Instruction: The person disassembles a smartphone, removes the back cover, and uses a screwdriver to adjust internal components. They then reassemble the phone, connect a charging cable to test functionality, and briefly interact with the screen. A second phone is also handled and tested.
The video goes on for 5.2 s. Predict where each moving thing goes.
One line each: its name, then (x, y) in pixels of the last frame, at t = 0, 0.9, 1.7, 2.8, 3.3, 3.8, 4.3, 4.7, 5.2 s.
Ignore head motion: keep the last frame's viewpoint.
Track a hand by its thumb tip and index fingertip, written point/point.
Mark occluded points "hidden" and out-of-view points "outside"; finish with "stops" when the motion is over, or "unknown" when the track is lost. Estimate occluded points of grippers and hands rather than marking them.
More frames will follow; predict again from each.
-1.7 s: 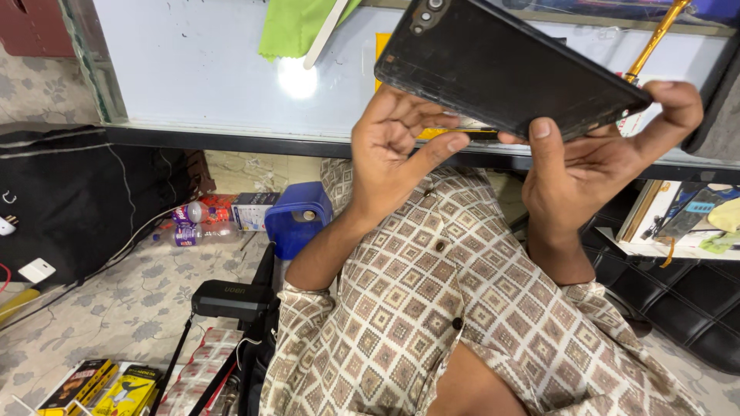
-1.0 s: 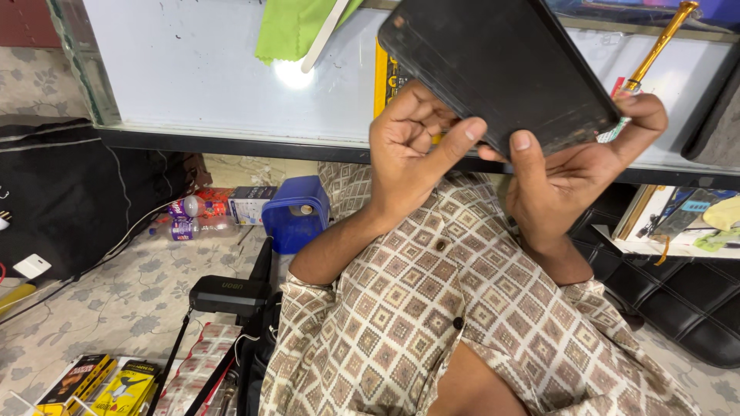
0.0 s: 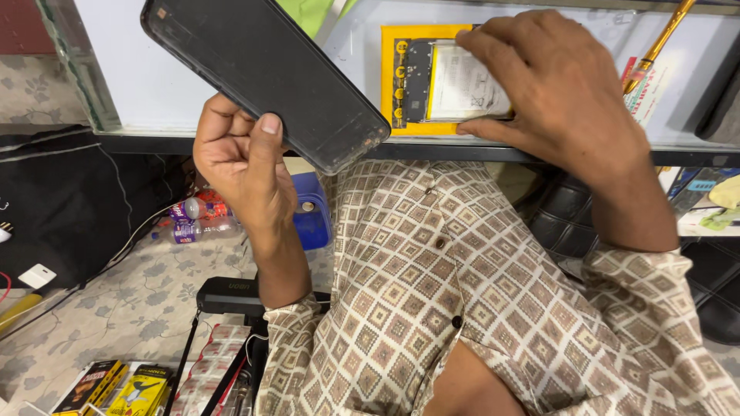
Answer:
black phone back cover: (264, 72) (341, 54) (400, 64) (488, 58) (483, 44) stops
black Realme smartphone: (486, 81) (638, 76) (620, 111) (650, 145) (635, 160) (627, 185) (636, 191) (615, 167) (595, 144)
left hand: (271, 114)/(252, 91) (331, 99)/(319, 74) (380, 110)/(371, 76) (446, 56)/(434, 18) (523, 181)/(533, 164) (517, 194)/(529, 171) (519, 206)/(527, 181) (515, 198)/(512, 177) (506, 178)/(490, 168)
right hand: (463, 133)/(468, 38) outside/(630, 32) (669, 79)/(641, 37) (640, 175)/(669, 127) (660, 188)/(659, 147) (674, 208)/(657, 167) (690, 212)/(662, 174) (648, 197)/(643, 151) (578, 173)/(607, 134)

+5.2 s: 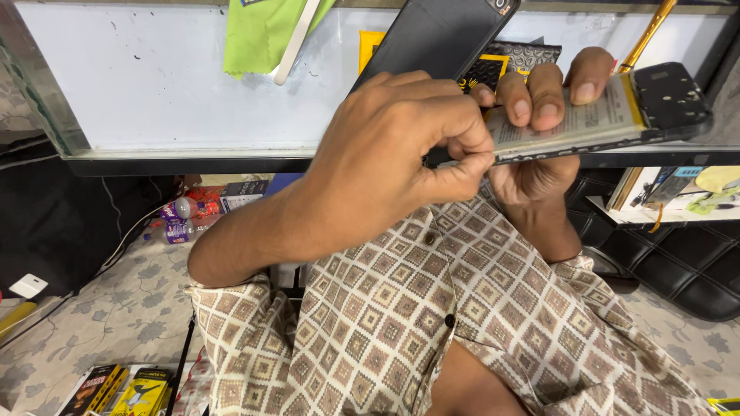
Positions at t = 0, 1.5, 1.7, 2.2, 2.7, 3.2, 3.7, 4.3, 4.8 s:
black phone back cover: (435, 44) (435, 44) (435, 44) (450, 27) (459, 13) (473, 26) (525, 12) (529, 46) (544, 50)
black Realme smartphone: (567, 121) (502, 156) (564, 105) (594, 83) (557, 74) (510, 68) (524, 75) (515, 59) (522, 65)
left hand: (482, 168)/(464, 161) (468, 187)/(478, 166) (405, 111)/(346, 38) (412, 106)/(364, 44) (407, 92)/(384, 63) (408, 101)/(399, 75) (424, 113)/(431, 82) (462, 157)/(460, 113) (449, 121)/(422, 86)
right hand: (555, 153)/(579, 108) (531, 175)/(500, 117) (551, 146)/(551, 88) (535, 123)/(577, 67) (543, 110)/(547, 42) (504, 110)/(502, 54) (496, 106)/(495, 56) (547, 87)/(496, 24) (513, 101)/(504, 53)

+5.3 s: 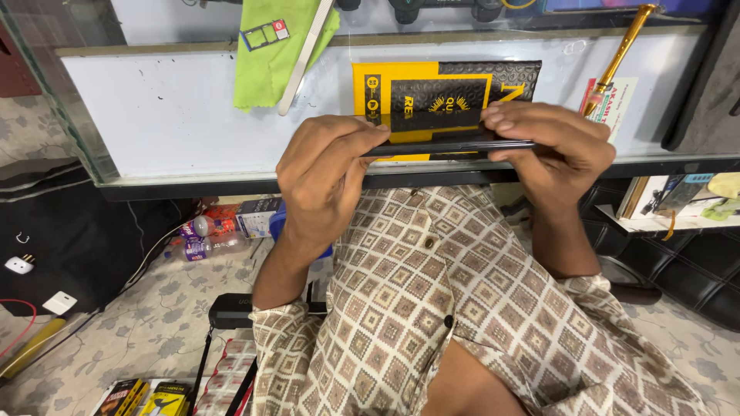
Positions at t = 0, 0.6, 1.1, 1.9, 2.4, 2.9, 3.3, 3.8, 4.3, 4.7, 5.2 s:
black phone back cover: (445, 146) (428, 143) (426, 154) (424, 153) (429, 141) (432, 98) (428, 103) (413, 43) (423, 97) (423, 126) (432, 130)
black Realme smartphone: (445, 148) (428, 145) (426, 157) (424, 155) (429, 143) (431, 101) (427, 104) (409, 45) (417, 101) (419, 134) (429, 135)
left hand: (363, 150)/(379, 130) (381, 152)/(384, 132) (391, 161)/(390, 144) (408, 163)/(405, 146) (358, 154)/(376, 134) (364, 126)/(364, 104) (363, 138)/(359, 105) (315, 130)/(242, 70) (369, 135)/(385, 126) (394, 156)/(384, 131) (348, 157)/(378, 124)
right hand: (494, 136)/(505, 122) (475, 137)/(480, 119) (458, 154)/(464, 136) (438, 160)/(441, 136) (450, 145)/(467, 100) (475, 110)/(484, 92) (480, 113)/(484, 87) (498, 93)/outside (528, 129)/outside (468, 162)/(500, 140) (488, 114)/(493, 99)

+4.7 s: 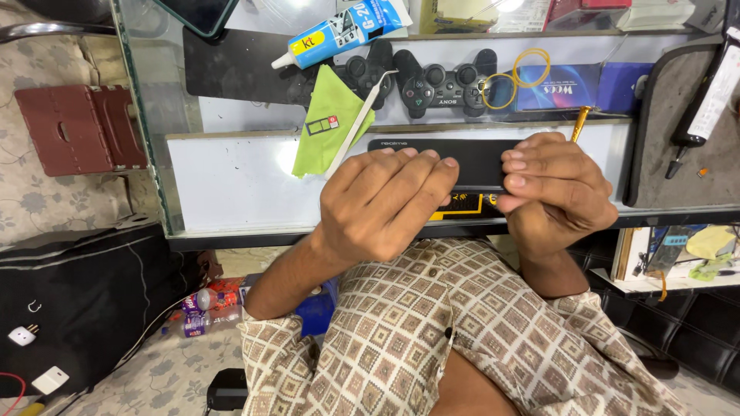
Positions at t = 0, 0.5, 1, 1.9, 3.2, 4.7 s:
black phone back cover: (465, 165) (463, 173) (498, 188) hidden hidden hidden
black Realme smartphone: (465, 168) (464, 175) (498, 189) (477, 156) (494, 127) (464, 165)
SIM card tray: (321, 125) (321, 125) (321, 125) hidden (422, 132) hidden
left hand: (452, 177)/(451, 157) (405, 184)/(440, 157) (462, 195)/(469, 164) (317, 125)/(317, 116) (431, 137)/(431, 123) (379, 197)/(402, 123)
right hand: (494, 193)/(515, 181) (501, 168)/(504, 158) (516, 172)/(549, 172) (495, 167)/(518, 157) (521, 163)/(518, 141) (477, 198)/(502, 142)

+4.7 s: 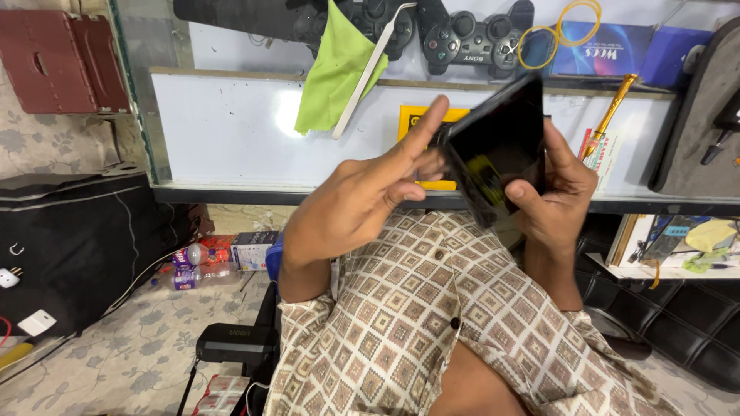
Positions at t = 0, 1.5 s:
black Realme smartphone: (497, 148) (603, 168)
left hand: (402, 186)/(431, 108) (583, 142)/(588, 111)
right hand: (510, 186)/(543, 123) (638, 211)/(678, 180)

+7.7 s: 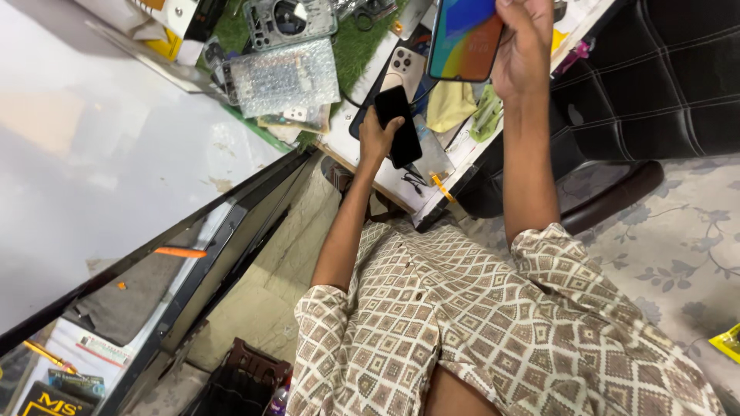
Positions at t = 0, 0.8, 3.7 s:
black Realme smartphone: (398, 126) (399, 108) (387, 98)
smartphone with colorful screen: (466, 32) (488, 46) (462, 55)
left hand: (403, 116)/(384, 108) outside (412, 107)/(360, 90)
right hand: outside (511, 49)/(505, 4) outside

